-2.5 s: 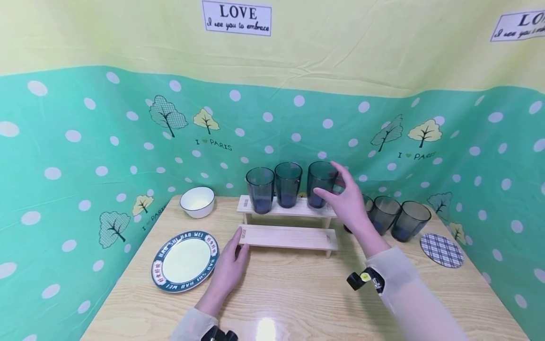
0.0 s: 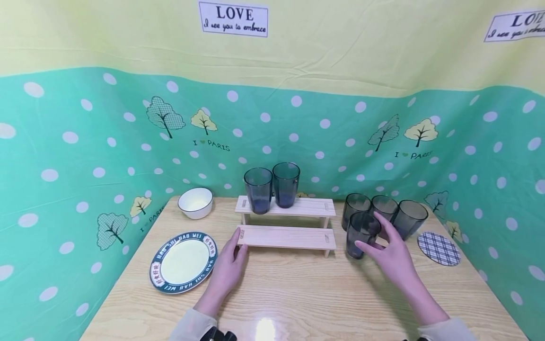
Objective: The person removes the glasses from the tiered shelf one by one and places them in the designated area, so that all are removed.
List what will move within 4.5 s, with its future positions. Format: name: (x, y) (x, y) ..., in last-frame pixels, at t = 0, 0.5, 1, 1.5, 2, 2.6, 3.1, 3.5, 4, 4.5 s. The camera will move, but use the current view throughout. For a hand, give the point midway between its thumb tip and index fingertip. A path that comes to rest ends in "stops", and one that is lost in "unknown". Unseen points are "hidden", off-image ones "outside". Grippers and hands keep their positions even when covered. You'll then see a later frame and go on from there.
right hand: (365, 226) (365, 228) (365, 227) (365, 226) (368, 212) (336, 192) (312, 179) (296, 171) (287, 169) (283, 170)

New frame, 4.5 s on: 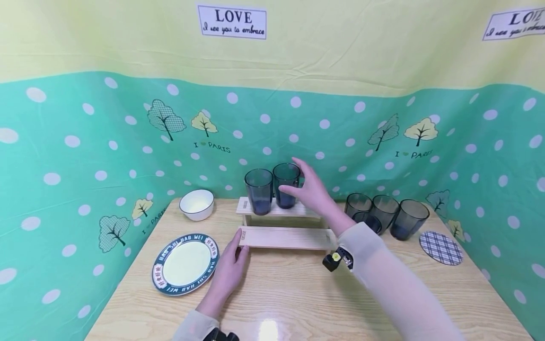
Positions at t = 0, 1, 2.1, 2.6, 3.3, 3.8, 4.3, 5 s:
dark tinted drinking glass: (286, 186) (290, 187) (314, 206) (330, 223) (353, 240) (378, 250) (394, 251) (399, 244)
right hand: (283, 171) (288, 175) (312, 196) (331, 212) (354, 229) (379, 239) (398, 239) (404, 232)

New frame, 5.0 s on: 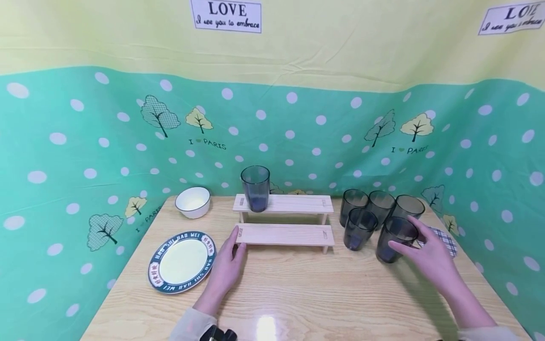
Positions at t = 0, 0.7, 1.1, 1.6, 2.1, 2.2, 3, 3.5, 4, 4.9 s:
dark tinted drinking glass: (395, 240) (388, 234) stops
right hand: (400, 228) (393, 224) (392, 224) (393, 222) (387, 203) (381, 200) (315, 183) (283, 175) (266, 173) (252, 177)

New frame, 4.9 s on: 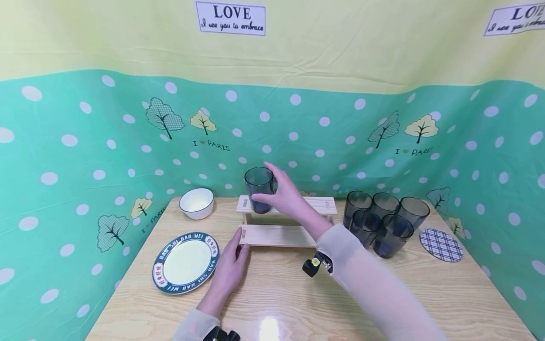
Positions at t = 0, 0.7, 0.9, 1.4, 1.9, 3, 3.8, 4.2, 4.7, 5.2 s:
dark tinted drinking glass: (260, 189) (260, 190) (260, 190) (264, 191) (275, 197) (314, 212) (346, 226) (363, 232) (386, 239) (405, 243)
right hand: (255, 178) (255, 179) (255, 179) (259, 181) (270, 187) (310, 204) (344, 216) (363, 221) (386, 229) (407, 232)

